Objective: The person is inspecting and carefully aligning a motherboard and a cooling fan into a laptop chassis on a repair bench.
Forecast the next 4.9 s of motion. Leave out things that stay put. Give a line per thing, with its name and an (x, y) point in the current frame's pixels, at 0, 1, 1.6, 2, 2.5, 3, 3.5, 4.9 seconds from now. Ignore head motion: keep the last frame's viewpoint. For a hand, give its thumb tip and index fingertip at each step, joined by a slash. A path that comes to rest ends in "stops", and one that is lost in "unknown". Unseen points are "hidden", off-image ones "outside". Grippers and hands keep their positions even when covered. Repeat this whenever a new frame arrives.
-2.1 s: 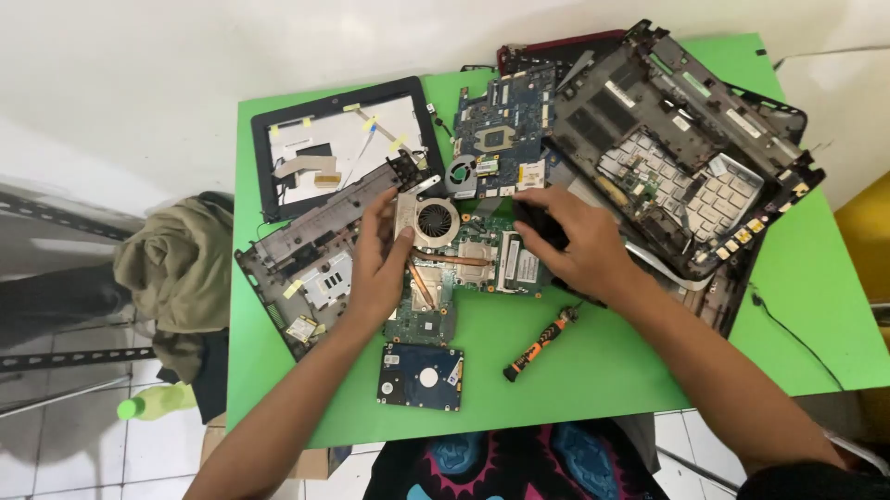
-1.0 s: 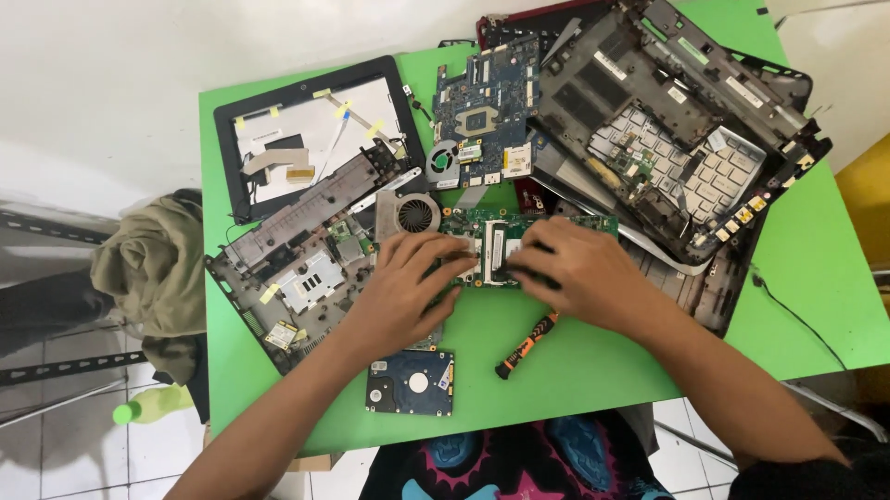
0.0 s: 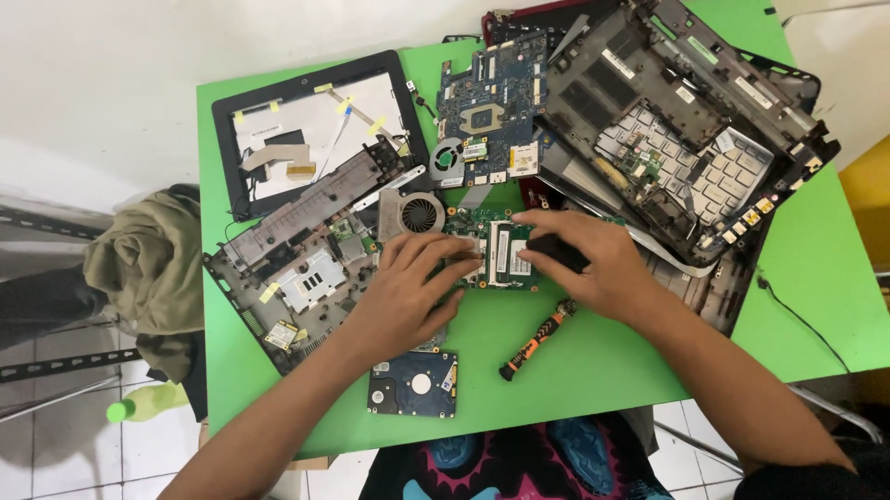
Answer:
small black handheld cleaning pad: (556, 251) (517, 247) (515, 276) (518, 277) (519, 282) (518, 279) (503, 270) (497, 255)
left hand: (465, 289)/(477, 267) (464, 289)/(477, 266) (464, 288)/(478, 266) (464, 288)/(478, 266) (464, 289)/(477, 265) (465, 290)/(478, 266) (463, 287)/(476, 264) (462, 288)/(469, 249)
right hand: (524, 256)/(516, 222) (513, 255)/(504, 239) (510, 280)/(498, 262) (511, 284)/(504, 265) (509, 291)/(503, 271) (502, 283)/(498, 267) (489, 271)/(486, 254) (503, 261)/(482, 266)

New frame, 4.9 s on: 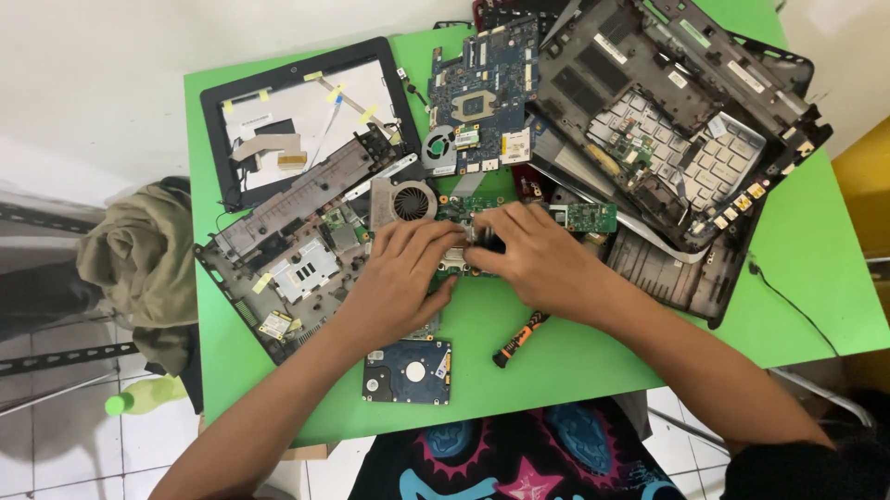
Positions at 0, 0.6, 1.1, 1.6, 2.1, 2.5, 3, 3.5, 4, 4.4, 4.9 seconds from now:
small black handheld cleaning pad: (489, 242) (503, 259) (536, 270) (545, 267) (528, 263) (524, 270) (524, 242) (511, 246) (511, 246) (503, 196) (502, 200)
right hand: (496, 247)/(475, 253) (503, 267)/(480, 270) (525, 277)/(514, 265) (533, 279)/(529, 262) (521, 269)/(514, 255) (515, 275)/(507, 262) (513, 247)/(509, 229) (502, 250)/(495, 236) (501, 249)/(497, 234) (500, 196)/(486, 189) (492, 205)/(489, 198)

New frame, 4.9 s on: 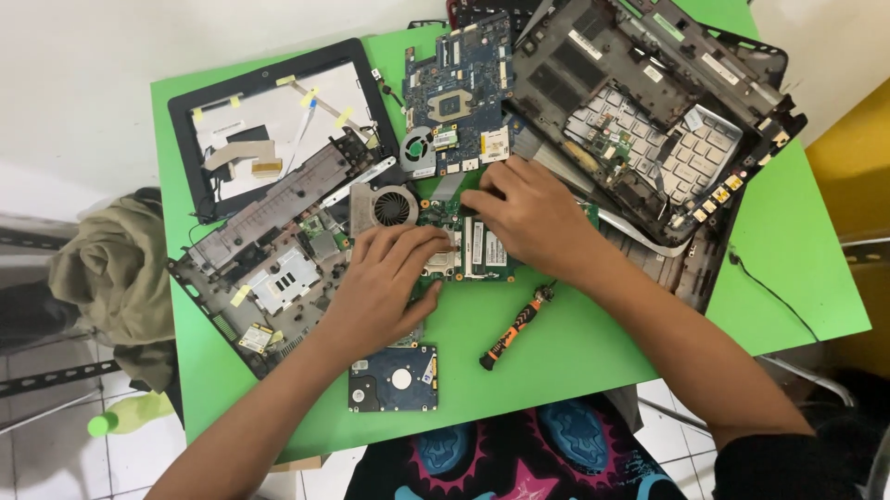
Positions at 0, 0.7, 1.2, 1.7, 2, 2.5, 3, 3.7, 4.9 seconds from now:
small black handheld cleaning pad: (483, 201) (495, 210) (495, 213) (507, 221) (507, 222) (513, 213) (511, 222) (494, 245) (438, 249)
left hand: (441, 281)/(449, 244) (442, 281)/(448, 245) (440, 281)/(443, 237) (439, 281)/(451, 251) (436, 279)/(452, 254) (438, 281)/(452, 249) (439, 281)/(452, 250) (438, 281)/(451, 249) (393, 254)/(398, 231)
right hand: (473, 207)/(470, 200) (492, 210)/(486, 204) (495, 215)/(487, 207) (502, 217)/(493, 207) (502, 218)/(494, 208) (506, 209)/(498, 200) (504, 220)/(500, 208) (486, 248)/(478, 234) (442, 257)/(440, 243)

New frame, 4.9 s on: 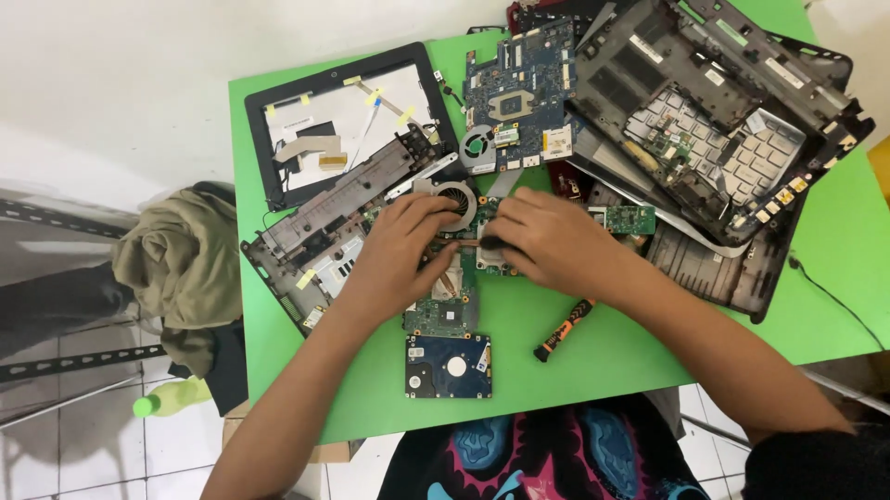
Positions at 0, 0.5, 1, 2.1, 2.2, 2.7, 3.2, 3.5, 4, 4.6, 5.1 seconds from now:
small black handheld cleaning pad: (495, 243) (504, 241) (507, 241) (507, 238) (505, 239) (506, 239) (513, 240) (520, 232) (481, 234) stops
left hand: (456, 245)/(461, 223) (456, 242)/(446, 207) (461, 240)/(445, 191) (453, 226)/(434, 204) (460, 236)/(446, 191) (459, 231)/(439, 210) (457, 244)/(432, 175) stops
right hand: (499, 251)/(497, 238) (502, 249)/(497, 231) (506, 246)/(498, 232) (508, 244)/(498, 229) (507, 246)/(497, 230) (507, 246)/(498, 231) (497, 255)/(499, 224) (495, 243)/(501, 219) (476, 243)/(447, 209) (469, 235)/(462, 238) (473, 229)/(457, 216)

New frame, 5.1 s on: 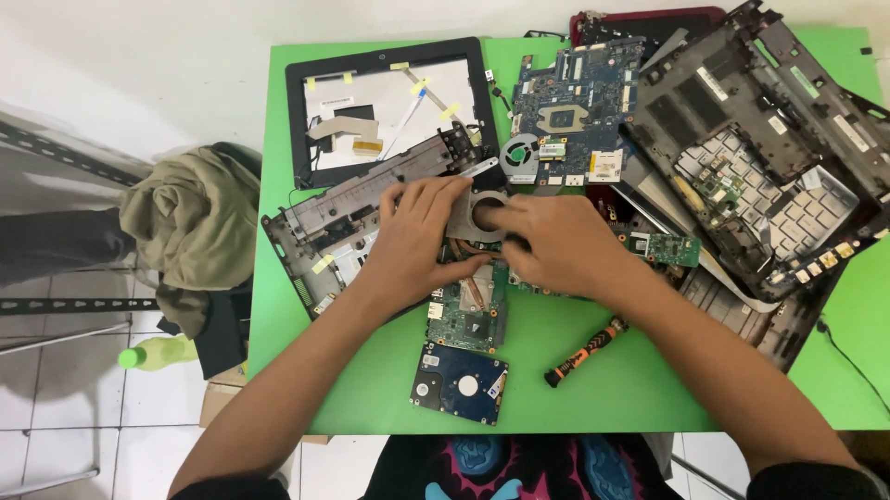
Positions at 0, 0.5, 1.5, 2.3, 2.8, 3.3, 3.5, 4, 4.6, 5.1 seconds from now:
small black handheld cleaning pad: (517, 243) (517, 239) (518, 241) (542, 267) stops
left hand: (485, 259)/(470, 181) (485, 259)/(470, 182) (485, 259)/(470, 183) (495, 254)/(491, 208) (494, 252)/(491, 189) (498, 250)/(485, 209) (492, 219)/(500, 195) (497, 216)/(493, 212) (495, 215)/(490, 204) (475, 215)/(449, 236)
right hand: (507, 243)/(491, 225) (507, 245)/(482, 226) (506, 236)/(499, 237) (530, 253)/(523, 249) (529, 252)/(521, 253) stops

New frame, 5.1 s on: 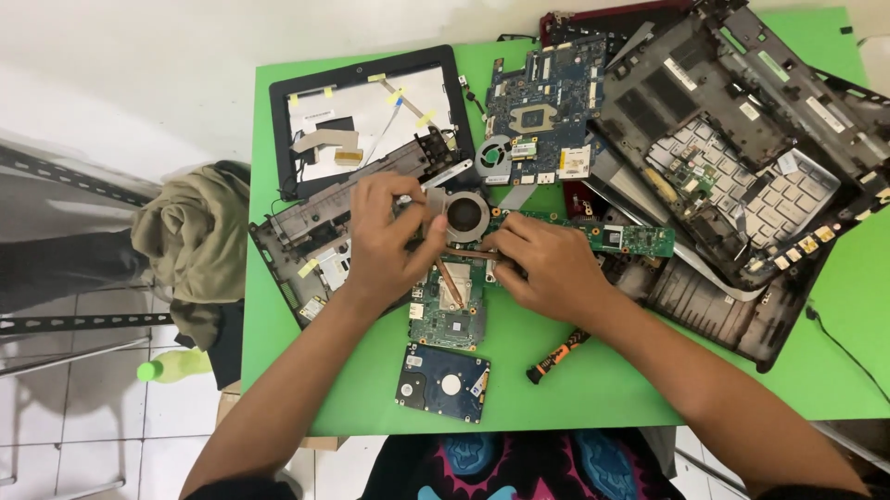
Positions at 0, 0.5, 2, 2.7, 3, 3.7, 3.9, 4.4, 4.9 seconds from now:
green motherboard with cooling fan and copper heat pipes: (478, 256) (476, 254) (460, 249) (469, 252) (461, 251) (463, 247) (465, 239) (468, 249) (466, 248)
small black handheld cleaning pad: (512, 267) (532, 252) (424, 218) (443, 211) (444, 208) (445, 199) (440, 196) (447, 204) (450, 204)
left hand: (441, 217)/(420, 238) (419, 204)/(425, 183) (409, 205)/(418, 191) (403, 203)/(417, 193) (415, 186)/(422, 192) (414, 207)/(425, 177) (435, 239)/(426, 170) (441, 239)/(423, 183) (436, 235)/(419, 186)
right hand: (498, 253)/(494, 254) (516, 244)/(486, 214) (429, 219)/(432, 210) (437, 187)/(446, 180) (431, 218)/(443, 213) (443, 201)/(449, 190) (441, 200)/(444, 188) (437, 200)/(440, 186) (453, 214)/(434, 191)

